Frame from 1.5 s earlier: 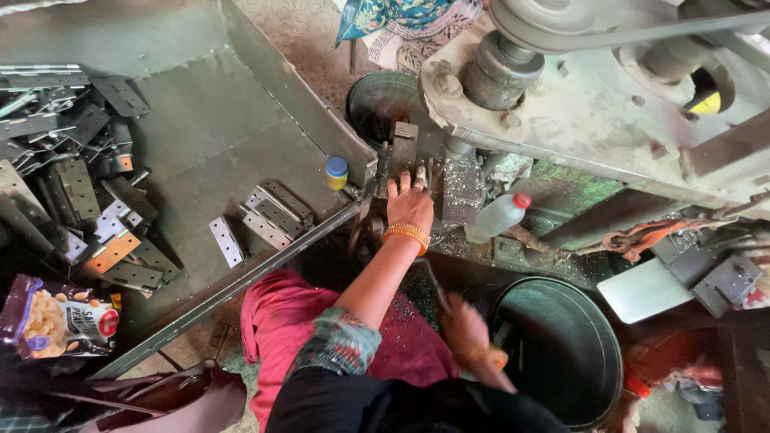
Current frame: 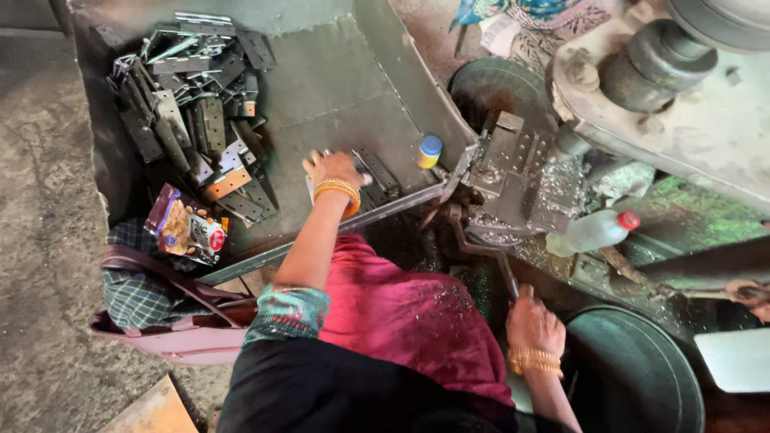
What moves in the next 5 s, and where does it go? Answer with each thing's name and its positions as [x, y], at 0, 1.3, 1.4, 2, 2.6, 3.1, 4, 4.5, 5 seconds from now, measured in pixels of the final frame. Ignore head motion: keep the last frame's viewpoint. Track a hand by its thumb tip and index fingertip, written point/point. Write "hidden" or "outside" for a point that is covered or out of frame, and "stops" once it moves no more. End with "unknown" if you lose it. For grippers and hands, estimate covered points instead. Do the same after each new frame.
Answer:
bent metal lever handle: [505, 267] [516, 282] [517, 282] [523, 282] [522, 276] [529, 259] [525, 281] [532, 270] [516, 282]
steel hinge: [349, 190] [545, 143] [552, 142] [545, 163] [556, 151] [562, 185] [543, 179] [548, 154] [544, 155]
left hand: [367, 184]/[346, 172] [526, 204]/[521, 199] [528, 203]/[527, 191] [534, 186]/[531, 178] [545, 176]/[545, 168] [551, 208]/[560, 195] [541, 205]/[536, 191] [531, 179]/[568, 158] [541, 181]/[540, 167]
right hand: [509, 309]/[521, 305] [525, 309]/[538, 291] [526, 309]/[539, 297] [527, 308]/[538, 305] [525, 310]/[539, 306] [553, 282]/[552, 282] [531, 313]/[542, 309] [528, 308]/[542, 309] [525, 308]/[542, 307]

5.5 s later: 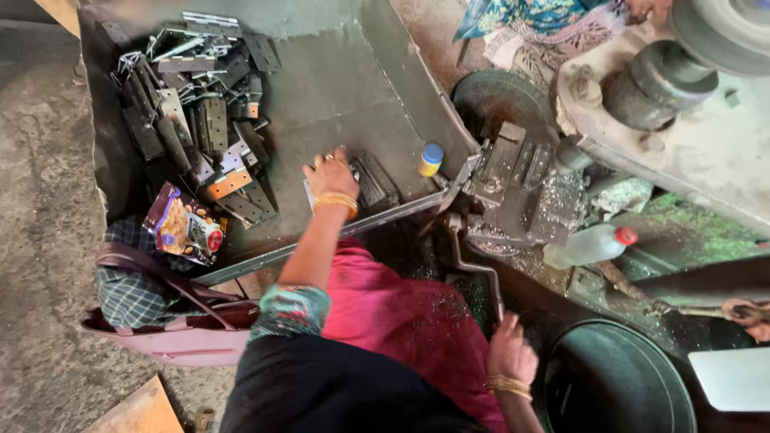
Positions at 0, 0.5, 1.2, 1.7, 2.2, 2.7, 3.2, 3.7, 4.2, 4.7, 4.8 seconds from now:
bent metal lever handle: [491, 274] [492, 278] [504, 281] [521, 284] [505, 302] [520, 294] [513, 294] [503, 297] [518, 276] [523, 280] [526, 280]
steel hinge: [350, 184] [345, 190] [510, 213] [540, 215] [537, 200] [548, 190] [548, 180] [549, 179] [535, 221] [532, 221] [537, 200]
left hand: [346, 171]/[335, 150] [356, 180]/[343, 161] [486, 215]/[493, 192] [519, 243]/[512, 231] [521, 223]/[520, 213] [523, 222]/[519, 214] [527, 209]/[524, 202] [534, 203]/[532, 191] [512, 233]/[530, 225] [513, 238]/[513, 228] [521, 224]/[515, 224]
right hand: [513, 318]/[521, 312] [507, 326]/[515, 319] [521, 324]/[525, 312] [534, 311]/[537, 308] [514, 337]/[526, 328] [511, 321]/[525, 324] [514, 328]/[527, 326] [510, 331]/[527, 333] [541, 310]/[547, 299] [542, 303]/[548, 291] [533, 316]/[540, 303]

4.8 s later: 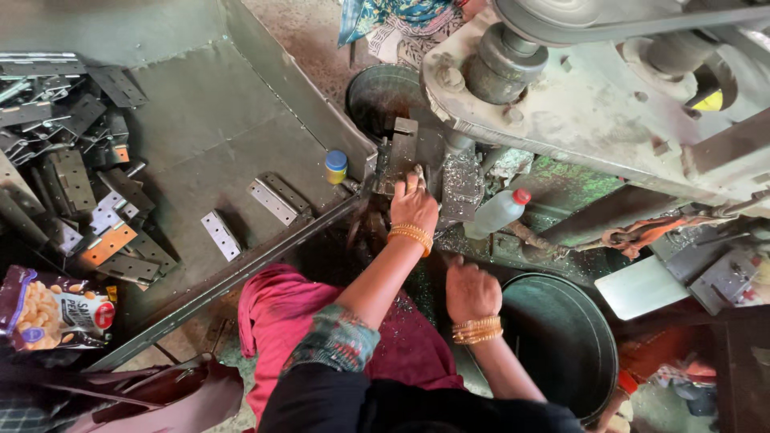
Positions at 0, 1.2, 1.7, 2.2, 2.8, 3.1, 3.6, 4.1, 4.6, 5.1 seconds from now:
bent metal lever handle: [442, 256] [438, 274] [437, 273] [420, 258] [437, 280] [440, 271] [434, 277] [439, 276] [442, 269] [437, 252]
steel hinge: [430, 183] [436, 165] [420, 154] hidden hidden hidden hidden hidden hidden hidden
steel hinge: [221, 235] [221, 235] [221, 235] [210, 218] [425, 195] [432, 170] [430, 174] [434, 163] [440, 157] [425, 217]
left hand: [426, 206]/[421, 208] [421, 190]/[422, 176] [420, 182]/[414, 174] [212, 216]/[203, 217] [435, 219]/[425, 209] [427, 206]/[422, 202] [428, 206]/[426, 195] [431, 198]/[426, 198] [434, 189]/[430, 180] [416, 230]/[421, 220]
right hand: [454, 287]/[458, 274] [441, 306]/[454, 304] [432, 290]/[448, 288] [435, 303]/[449, 299] [446, 296]/[458, 293] [445, 295]/[457, 286] [446, 301]/[453, 295] [444, 298]/[456, 298] [444, 304]/[456, 301] [459, 271]/[460, 262]

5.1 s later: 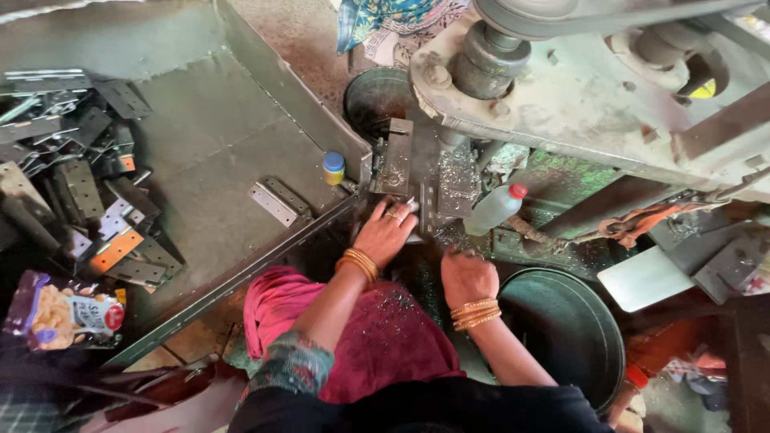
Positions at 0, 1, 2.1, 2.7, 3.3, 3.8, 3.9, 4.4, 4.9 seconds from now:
bent metal lever handle: [434, 247] [437, 271] [437, 277] [424, 258] [427, 260] [437, 270] [440, 262] [434, 279] [438, 269]
steel hinge: [421, 213] [428, 180] [431, 165] hidden hidden hidden hidden hidden hidden
steel hinge: [273, 204] [273, 204] [273, 204] [273, 204] [280, 197] [424, 198] [427, 199] [423, 177] [427, 156]
left hand: [412, 225]/[417, 216] [426, 202]/[424, 191] [421, 192]/[419, 177] [339, 206]/[337, 202] [280, 183]/[277, 182] [418, 225]/[414, 220] [419, 222]/[416, 218] [417, 208]/[415, 209] [419, 195]/[415, 194]
right hand: [457, 264]/[458, 256] [444, 299]/[457, 296] [438, 293]/[452, 294] [442, 297]/[452, 295] [446, 297]/[452, 293] [454, 290]/[459, 288] [456, 272]/[462, 277] [447, 303]/[453, 299] [439, 301]/[452, 297]

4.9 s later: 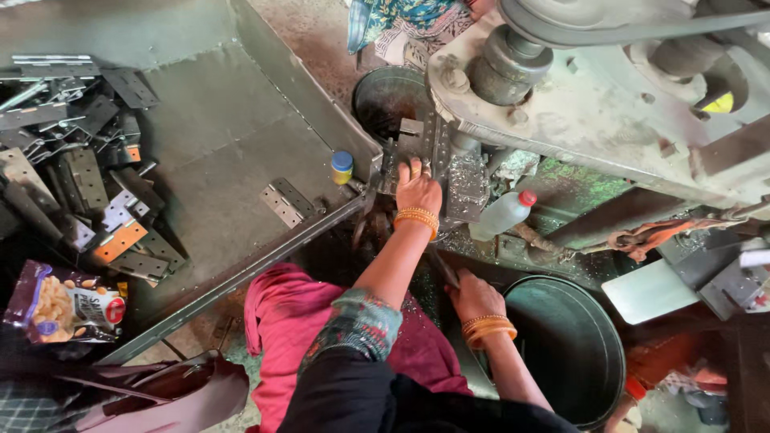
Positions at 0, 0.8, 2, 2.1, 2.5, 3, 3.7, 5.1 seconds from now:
bent metal lever handle: [443, 267] [443, 252] [451, 249] [450, 251] [444, 273] [442, 278] [440, 280] [424, 261]
steel hinge: [437, 154] [435, 188] [436, 202] [432, 199] [438, 183] [437, 180] [440, 164] hidden
left hand: [427, 192]/[423, 191] [425, 207]/[424, 196] [431, 221]/[433, 206] [427, 216]/[422, 208] [437, 205]/[430, 202] [426, 207]/[425, 198] [432, 194]/[431, 182] [301, 217]/[307, 206]
right hand: [443, 299]/[455, 296] [463, 277]/[467, 268] [464, 266]/[468, 257] [464, 266]/[468, 257] [458, 304]/[466, 282] [446, 302]/[457, 301] [446, 296]/[457, 294] [441, 304]/[447, 295]

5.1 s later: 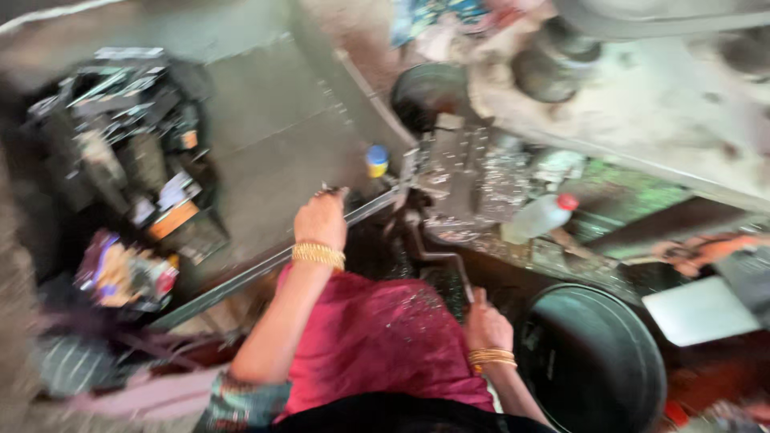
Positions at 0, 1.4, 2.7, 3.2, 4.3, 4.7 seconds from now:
bent metal lever handle: [457, 260] [479, 272] [475, 254] [494, 253] [471, 279] [475, 281]
steel hinge: [330, 196] [480, 163] [485, 145] [492, 168] [479, 174] [481, 165]
left hand: [340, 206]/[347, 197] [468, 193]/[467, 186] [475, 173]/[475, 164] [490, 188]/[485, 188] [465, 197]/[463, 191] [472, 195]/[469, 184]
right hand: [472, 305]/[478, 296] [482, 298]/[496, 296] [493, 297]/[497, 289] [496, 274]/[498, 269] [476, 301]/[488, 299] [478, 301]/[490, 300]

